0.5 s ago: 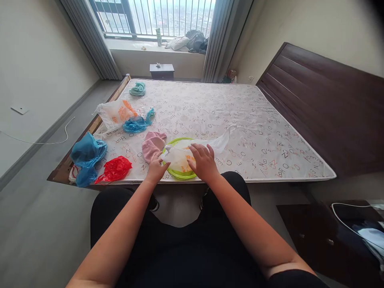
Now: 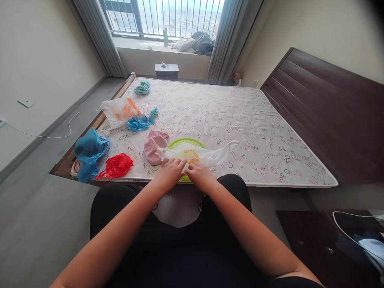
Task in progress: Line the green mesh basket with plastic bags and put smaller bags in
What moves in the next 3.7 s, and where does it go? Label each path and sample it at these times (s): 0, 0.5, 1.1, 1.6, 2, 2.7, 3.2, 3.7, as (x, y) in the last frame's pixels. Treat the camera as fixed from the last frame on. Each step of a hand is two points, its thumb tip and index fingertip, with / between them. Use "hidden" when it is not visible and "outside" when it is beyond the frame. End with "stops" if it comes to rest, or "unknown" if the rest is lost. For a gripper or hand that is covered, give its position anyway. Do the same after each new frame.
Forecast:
green mesh basket: (186, 154) (186, 154) (186, 154) (181, 158) (184, 168) (182, 175) (177, 178) (173, 172)
white plastic bag with orange print: (191, 157) (188, 167) (188, 166) (182, 167) (184, 170) (182, 177) (178, 178) (173, 171)
left hand: (183, 173)/(188, 164) (168, 178)/(171, 180) (168, 177)/(170, 176) (167, 172)/(165, 167) (168, 181)/(165, 170) (161, 166)/(156, 160) (162, 157)/(162, 158) (159, 162)/(156, 159)
right hand: (188, 174)/(185, 173) (199, 173)/(200, 175) (197, 175)/(202, 178) (200, 168)/(201, 163) (199, 155)/(201, 151) (192, 156)/(195, 159) (185, 159)/(189, 160) (185, 154)/(186, 156)

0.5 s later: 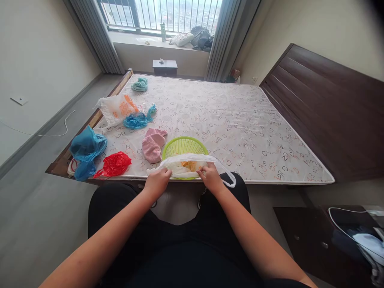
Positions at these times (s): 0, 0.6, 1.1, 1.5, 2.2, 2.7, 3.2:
green mesh basket: (185, 154) (185, 154) (178, 157) (182, 166) (179, 174) (175, 177) (170, 171)
white plastic bag with orange print: (187, 166) (186, 165) (181, 166) (183, 169) (180, 176) (176, 177) (172, 170)
left hand: (166, 177)/(169, 178) (166, 175)/(169, 174) (166, 171)/(163, 165) (166, 180)/(163, 168) (159, 164)/(154, 158) (160, 155)/(160, 157) (157, 161)/(155, 158)
right hand: (197, 172)/(198, 173) (196, 174)/(200, 176) (198, 166)/(199, 161) (198, 153)/(200, 149) (190, 155)/(193, 157) (183, 157)/(187, 158) (183, 152)/(184, 154)

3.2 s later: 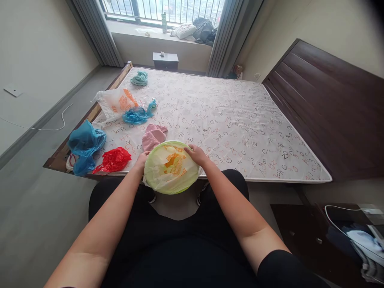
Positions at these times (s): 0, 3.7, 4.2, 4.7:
green mesh basket: (172, 167) (184, 168) (186, 168) (184, 165)
white plastic bag with orange print: (172, 166) (185, 167) stops
left hand: (158, 157)/(155, 154) (166, 173)/(166, 168) (170, 171)/(168, 165) (168, 167)/(166, 166)
right hand: (184, 149)/(185, 151) (182, 181)/(185, 174) (179, 176)/(182, 175) (171, 171)/(172, 171)

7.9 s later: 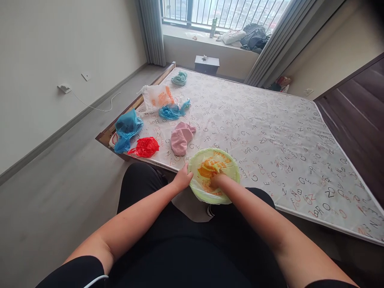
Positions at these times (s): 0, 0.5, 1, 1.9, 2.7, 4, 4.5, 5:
green mesh basket: (214, 176) (215, 174) (223, 168) (228, 168) (219, 170) (223, 170) stops
white plastic bag with orange print: (212, 174) (214, 173) (230, 168) (238, 171) (218, 169) (235, 171) stops
red plastic bag: (146, 147) (146, 147) (146, 147) (146, 147) (146, 147) hidden (164, 152) (192, 190)
left hand: (191, 173)/(193, 164) (189, 172)/(190, 162) (199, 169)/(196, 153) (209, 171)/(211, 162) (189, 166)/(189, 152) unknown
right hand: (208, 185)/(208, 177) (192, 183)/(193, 182) (230, 172)/(234, 158) (232, 169)/(235, 155) (202, 171)/(203, 166) (249, 192)/(243, 189) (256, 191)/(250, 188) (178, 209)/(190, 175)

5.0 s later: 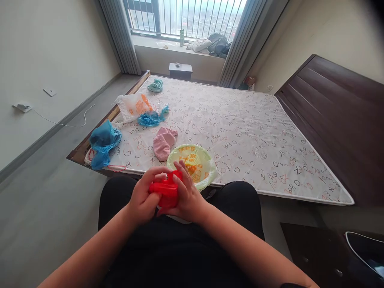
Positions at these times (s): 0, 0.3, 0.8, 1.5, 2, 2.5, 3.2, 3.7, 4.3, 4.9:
white plastic bag with orange print: (194, 167) (194, 167) (194, 167) (194, 167) (194, 167) (194, 167) (194, 169) (192, 163) (189, 161) (188, 161)
red plastic bag: (166, 192) (158, 185) (182, 180) (182, 177) (203, 165) (188, 173) (189, 171) (189, 167) stops
left hand: (161, 193)/(169, 172) (154, 178)/(156, 161) (189, 194)/(180, 166) (177, 169)/(193, 171) (156, 166)/(157, 165) (163, 167)/(164, 168) (163, 163)/(165, 165) (167, 164)/(167, 161) stops
right hand: (159, 214)/(164, 178) (158, 200)/(159, 177) (185, 172)/(181, 163) (181, 177)/(180, 176) (209, 147)/(205, 157) (183, 168)/(183, 162) (224, 169)/(217, 171) (214, 167)/(206, 165) (211, 167)/(206, 162) (210, 167)/(206, 163)

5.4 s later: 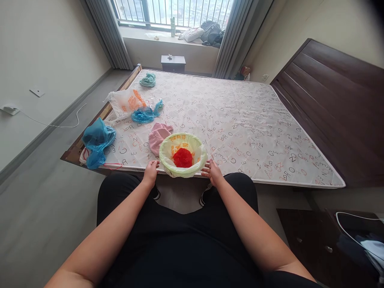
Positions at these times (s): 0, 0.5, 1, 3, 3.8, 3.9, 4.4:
green mesh basket: (183, 156) (183, 156) (183, 156) (187, 165) stops
white plastic bag with orange print: (183, 154) (183, 155) (183, 155) (187, 165) (188, 168) (188, 166) (183, 169)
left hand: (158, 160)/(158, 162) (166, 165)/(168, 168) (155, 156)/(156, 162) (167, 170)/(165, 163) (169, 171)/(166, 166) (169, 168)/(165, 162) (168, 166)/(168, 163)
right hand: (210, 158)/(206, 160) (206, 155)/(205, 156) (215, 153)/(220, 155) unknown

